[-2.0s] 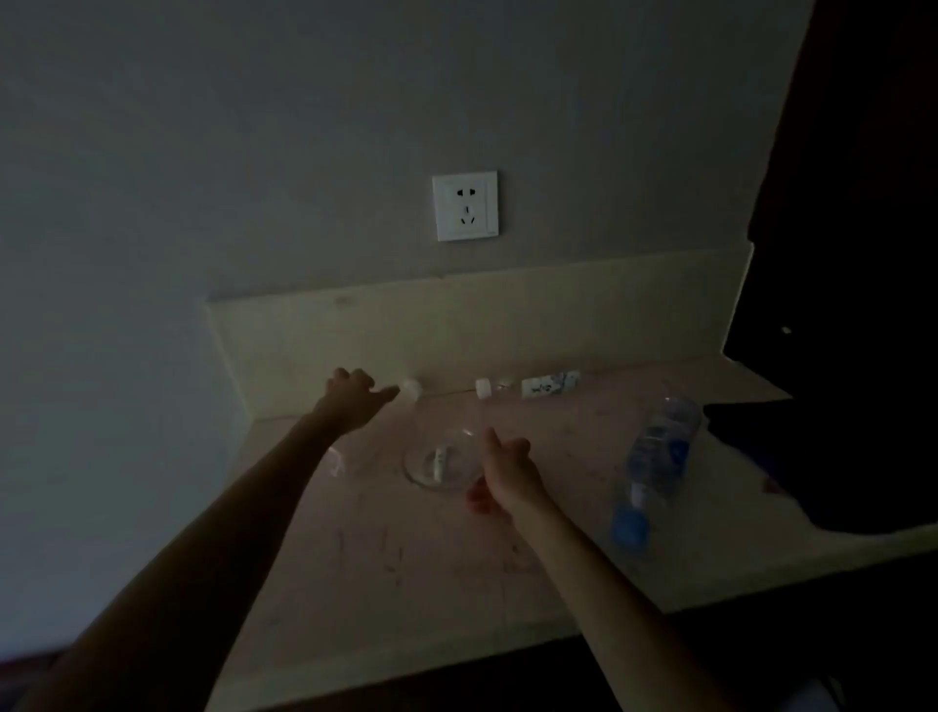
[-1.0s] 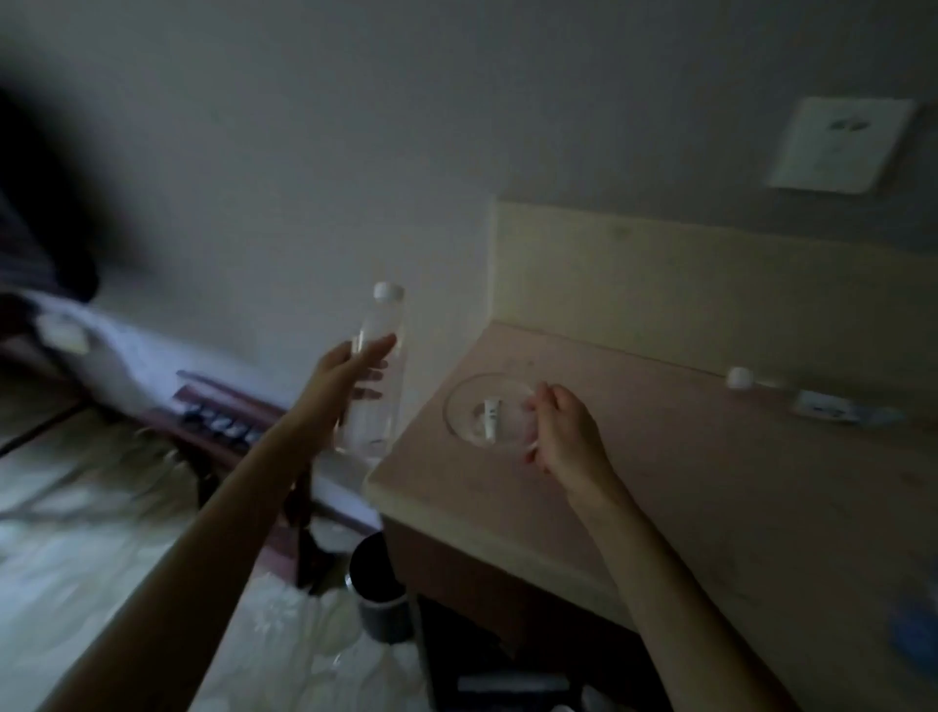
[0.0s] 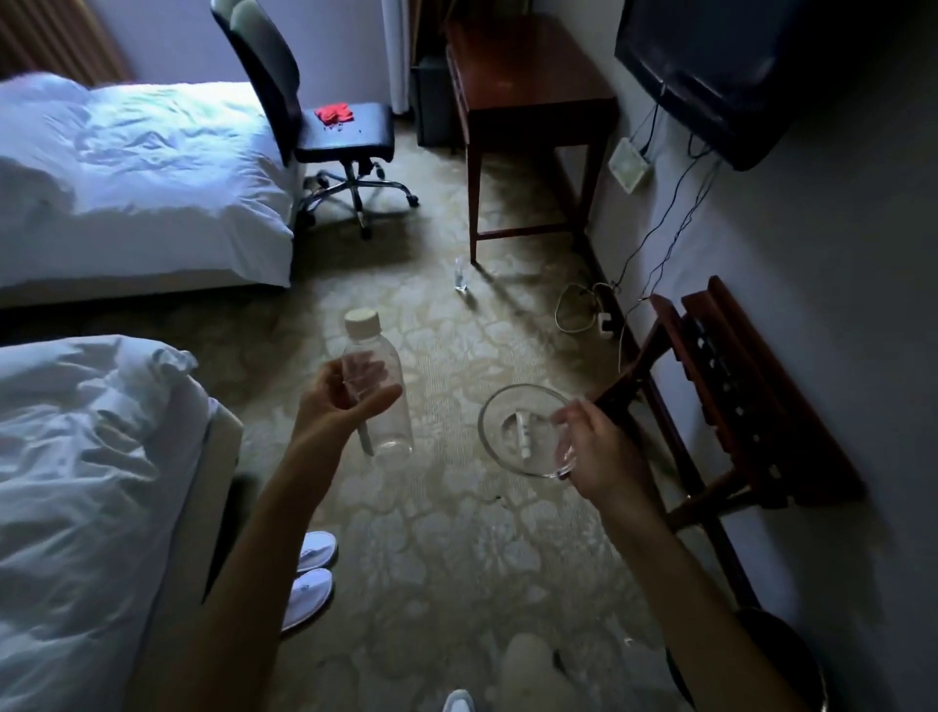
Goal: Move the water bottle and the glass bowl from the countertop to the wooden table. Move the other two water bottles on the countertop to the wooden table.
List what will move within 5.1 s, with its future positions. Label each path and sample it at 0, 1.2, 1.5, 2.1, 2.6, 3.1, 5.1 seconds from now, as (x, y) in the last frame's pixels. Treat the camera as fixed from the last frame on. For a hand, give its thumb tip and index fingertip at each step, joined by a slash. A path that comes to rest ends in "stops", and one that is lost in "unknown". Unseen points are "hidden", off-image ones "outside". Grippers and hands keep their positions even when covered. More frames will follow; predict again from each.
clear water bottle with white cap: (377, 389) (350, 90) (375, 70) (446, 23) (507, 33) (511, 30) hidden
glass bowl with a small white tube: (528, 432) (417, 112) (426, 91) (472, 51) (512, 58) (512, 46) hidden
left hand: (398, 396)/(376, 362) (359, 81)/(351, 84) (382, 64)/(376, 68) (449, 33)/(452, 30) (507, 51)/(513, 44) (511, 55)/(517, 43) (450, 332)/(453, 335)
right hand: (580, 404)/(555, 423) (433, 99)/(423, 106) (442, 88)/(435, 90) (492, 73)/(487, 76) (526, 83)/(529, 101) (524, 84)/(521, 96) (322, 298)/(327, 296)

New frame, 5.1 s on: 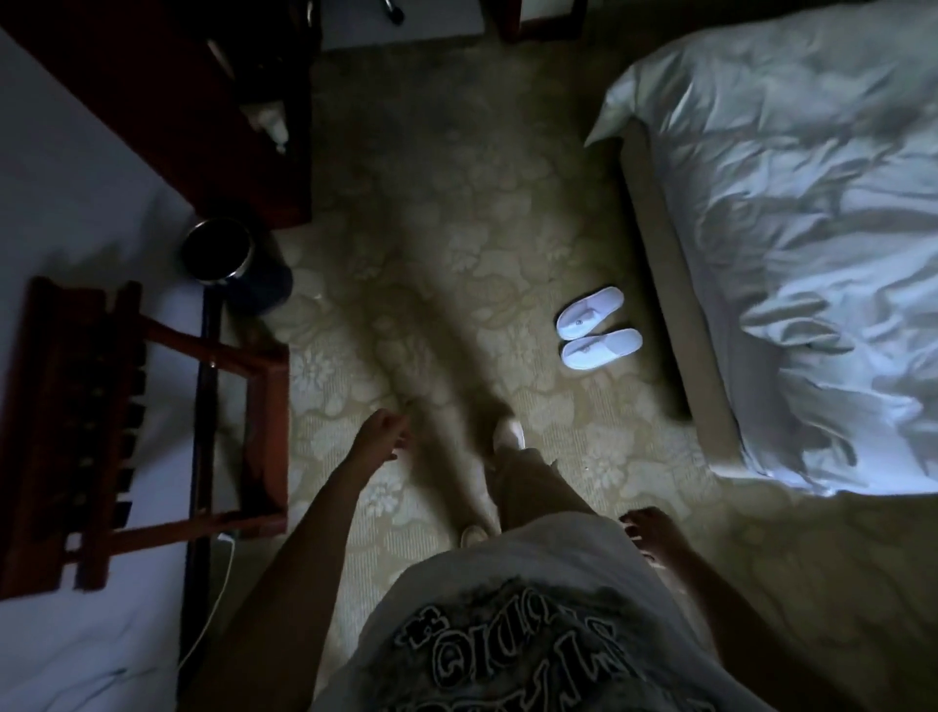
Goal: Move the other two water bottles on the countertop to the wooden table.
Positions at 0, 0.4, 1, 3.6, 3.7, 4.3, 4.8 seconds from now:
white-capped water bottle with white and green label: hidden hidden hidden outside outside outside (388, 110)
water bottle with blue cap and blue label: hidden hidden hidden hidden outside outside (291, 168)
right hand: (630, 519)/(623, 523) (527, 229)/(521, 237) (478, 57)/(471, 63) unknown

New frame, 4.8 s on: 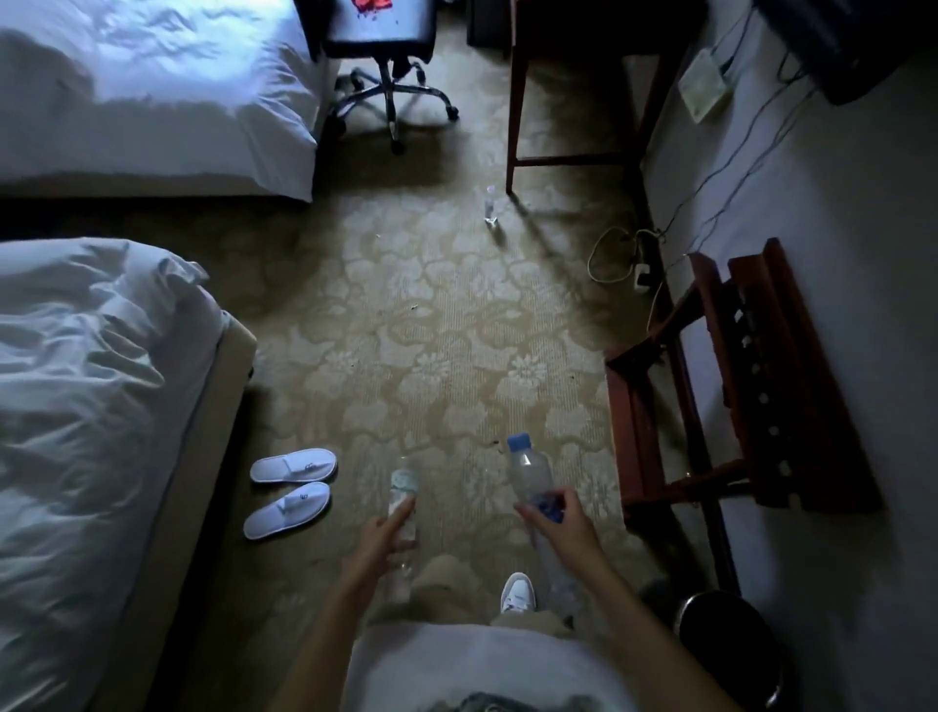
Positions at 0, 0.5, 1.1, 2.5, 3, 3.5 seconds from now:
white-capped water bottle with white and green label: (402, 526) (384, 247) (392, 57) hidden outside outside
water bottle with blue cap and blue label: (545, 517) (512, 270) (472, 58) hidden outside outside
left hand: (416, 504)/(420, 514) (396, 253)/(402, 269) (401, 75)/(405, 90) unknown
right hand: (518, 511)/(541, 502) (493, 260)/(514, 271) (457, 42)/(476, 75) unknown

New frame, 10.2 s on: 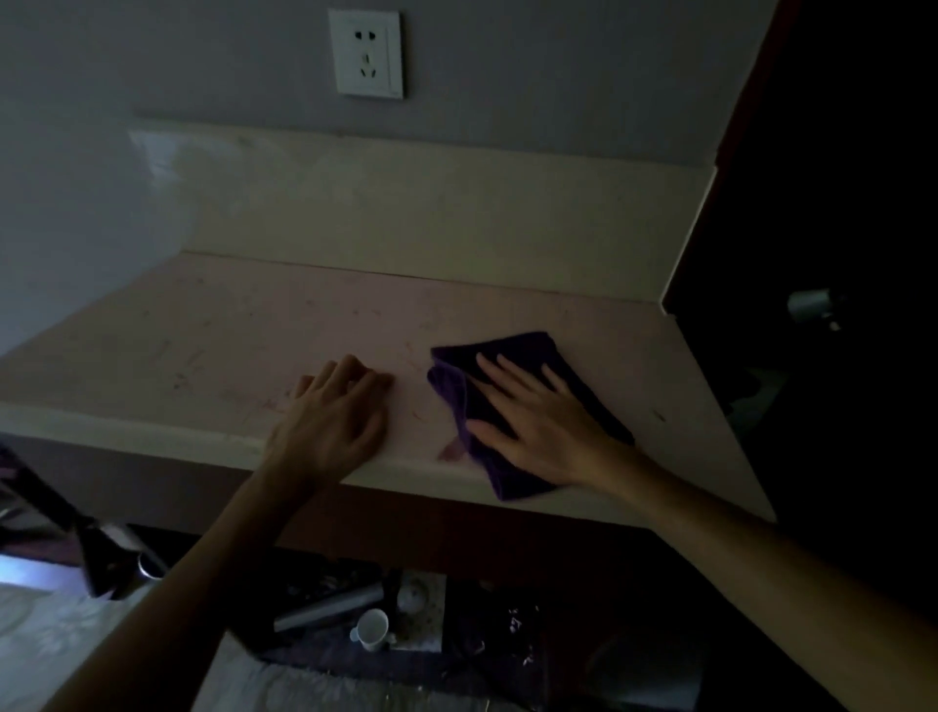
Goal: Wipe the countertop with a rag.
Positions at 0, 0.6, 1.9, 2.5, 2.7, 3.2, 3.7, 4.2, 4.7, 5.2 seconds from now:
purple rag: (525, 411) (543, 319) (435, 401) (416, 307) (403, 329) (361, 377) (342, 311) (262, 380) (261, 297) (170, 369)
left hand: (386, 408)/(383, 382) (383, 408)/(383, 380) (319, 403)/(335, 377) (279, 391)/(299, 372) (274, 395)/(294, 370) (182, 372)/(201, 353) (169, 369)/(196, 353) (51, 339)/(46, 336) (34, 338)/(47, 344) (30, 342)/(49, 344)
right hand: (473, 420)/(466, 369) (498, 313)/(516, 292) (373, 390)/(393, 352) (366, 295)/(390, 276) (346, 319)/(371, 296) (294, 370)/(319, 334) (288, 300)/(317, 279) (194, 359)/(242, 327) (205, 288)/(245, 269) (98, 352)/(152, 320)

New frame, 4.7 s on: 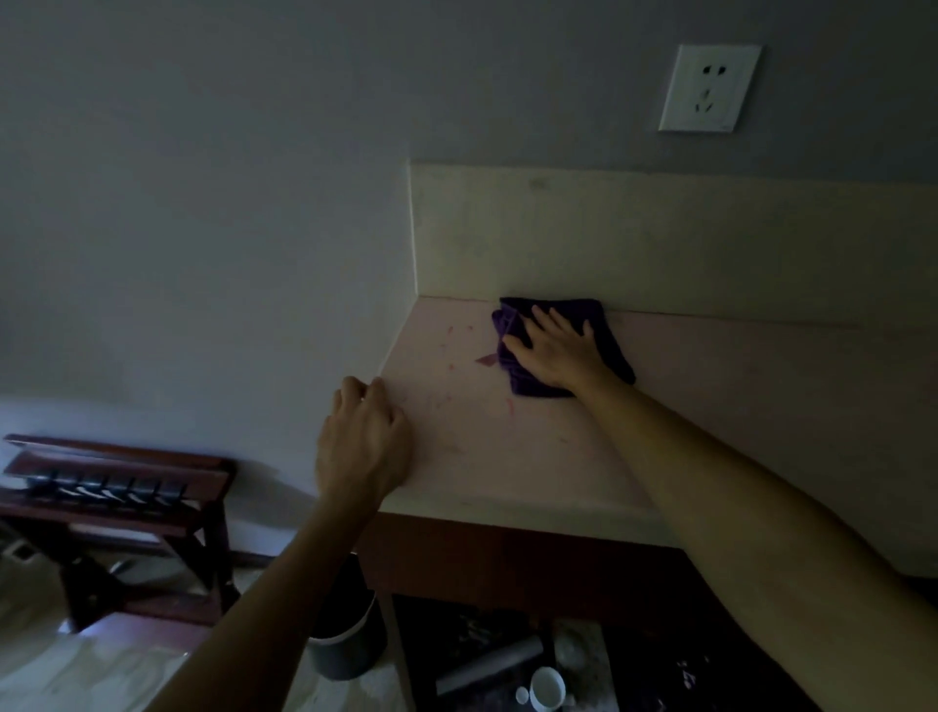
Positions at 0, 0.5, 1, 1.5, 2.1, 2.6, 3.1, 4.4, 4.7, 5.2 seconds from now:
purple rag: (558, 345) (542, 433) (480, 344) (475, 435) (446, 353) (450, 402) (452, 328) (534, 343) (760, 363) outside
left hand: (392, 404)/(385, 409) (388, 409)/(383, 408) (377, 392)/(376, 368) (390, 402)/(388, 398) (375, 381)/(355, 355) (410, 404)/(381, 369) (401, 402)/(383, 362) (433, 430)/(417, 417) (535, 432)/(517, 406) (532, 427)/(523, 409)
right hand: (505, 338)/(519, 316) (474, 418)/(486, 378) (428, 339)/(442, 315) (408, 426)/(412, 385) (387, 345)/(405, 320) (391, 396)/(399, 359) (404, 319)/(422, 302) (493, 334)/(496, 311) (713, 350)/(713, 324) (905, 350)/(923, 340)

